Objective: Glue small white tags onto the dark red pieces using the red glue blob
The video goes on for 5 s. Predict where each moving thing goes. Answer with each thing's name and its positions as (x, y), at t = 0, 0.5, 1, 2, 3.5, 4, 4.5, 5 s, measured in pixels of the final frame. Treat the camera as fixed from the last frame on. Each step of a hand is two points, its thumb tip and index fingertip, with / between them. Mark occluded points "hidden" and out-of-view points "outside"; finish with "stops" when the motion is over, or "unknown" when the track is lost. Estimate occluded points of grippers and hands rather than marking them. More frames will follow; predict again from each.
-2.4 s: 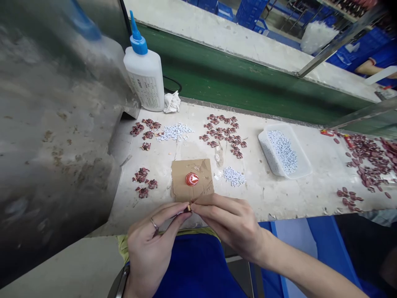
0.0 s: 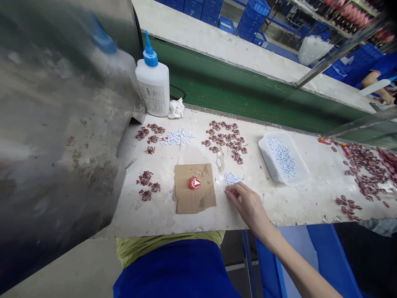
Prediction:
dark red piece: hidden (169, 210) (173, 205) (187, 212) hidden hidden hidden hidden
small white tag: hidden (202, 183) (200, 183) (191, 210) hidden hidden hidden hidden
right hand: (228, 191)/(227, 196) (207, 185)/(202, 185) (205, 184)/(200, 186) (201, 216)/(188, 214) (233, 188)/(229, 189) (231, 194)/(224, 192) (226, 195)/(227, 196) (230, 192)/(226, 196)

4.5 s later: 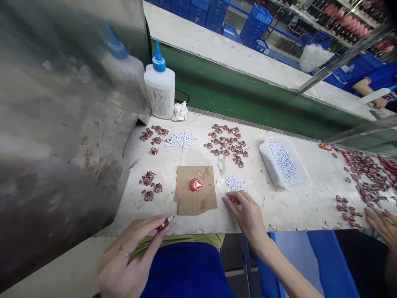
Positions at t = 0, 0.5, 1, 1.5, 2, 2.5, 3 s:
dark red piece: hidden (172, 210) (172, 212) (163, 208) (172, 208) (191, 218) (191, 216)
small white tag: hidden hidden (209, 182) (202, 184) (203, 185) (199, 212) (195, 213)
right hand: (227, 197)/(228, 198) (231, 195)/(227, 199) (211, 183)/(208, 183) (207, 184)/(203, 184) (207, 186)/(204, 186) (206, 218)/(199, 215) (203, 218)/(194, 216)

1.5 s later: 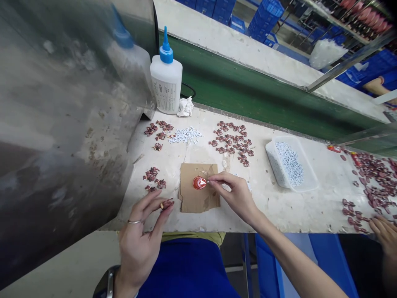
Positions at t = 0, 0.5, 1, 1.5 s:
dark red piece: (166, 204) (175, 205) (196, 216) (195, 214)
small white tag: (207, 182) (208, 183) (204, 211) (201, 212)
left hand: (166, 209)/(162, 192) (175, 209)/(175, 197) (193, 219)/(196, 213) (193, 218)/(196, 213)
right hand: (211, 182)/(208, 182) (212, 184)/(208, 184) (211, 218)/(205, 215) (208, 217)/(199, 214)

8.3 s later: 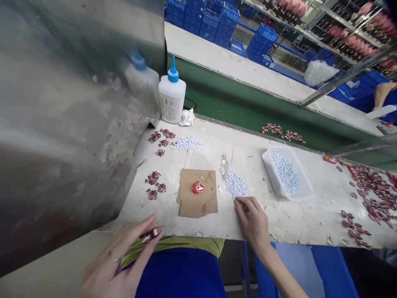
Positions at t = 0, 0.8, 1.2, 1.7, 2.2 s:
dark red piece: (151, 234) (178, 209) stops
small white tag: (234, 198) (231, 204) (225, 198) (204, 188) (203, 188)
left hand: (152, 240)/(151, 226) (179, 212)/(184, 206) stops
right hand: (238, 204)/(235, 202) (236, 209)/(232, 206) (229, 198)/(226, 201) (210, 189)/(204, 190) (211, 188)/(205, 190)

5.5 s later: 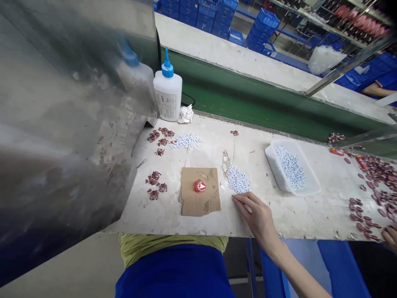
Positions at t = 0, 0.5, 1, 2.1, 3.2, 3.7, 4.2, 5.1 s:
dark red piece: hidden (175, 211) (178, 210) (190, 218) (236, 140) stops
small white tag: (233, 196) (209, 186) (205, 186) (196, 214) hidden hidden hidden hidden
small white tag: hidden hidden hidden hidden hidden (230, 195) (228, 195) (208, 186)
right hand: (237, 200)/(232, 201) (214, 187)/(212, 188) (210, 188)/(206, 188) (205, 222)/(193, 218) (237, 184)/(233, 183) (240, 203)/(228, 200) (229, 195)/(229, 199) (212, 186)/(209, 188)

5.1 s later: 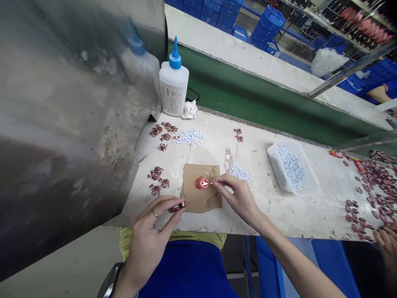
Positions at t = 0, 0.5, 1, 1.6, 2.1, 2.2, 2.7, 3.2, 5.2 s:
dark red piece: (178, 206) (179, 206) (188, 206) (189, 207) (191, 216) (192, 217) (192, 219) (186, 219) (237, 142)
small white tag: (210, 183) (209, 183) (211, 182) (211, 183) (209, 210) (209, 211) (209, 213) (205, 216) hidden
left hand: (181, 209)/(185, 203) (182, 210)/(186, 202) (189, 211)/(194, 202) (191, 210)/(196, 204) (195, 218)/(201, 212) (195, 219)/(201, 213) (195, 222)/(203, 218) (196, 222)/(201, 216) unknown
right hand: (215, 183)/(212, 185) (213, 182)/(209, 182) (214, 183)/(211, 179) (213, 182)/(211, 177) (213, 215)/(211, 206) (213, 214)/(210, 207) (215, 217)/(204, 212) (217, 222)/(211, 207) (233, 162)/(232, 164)

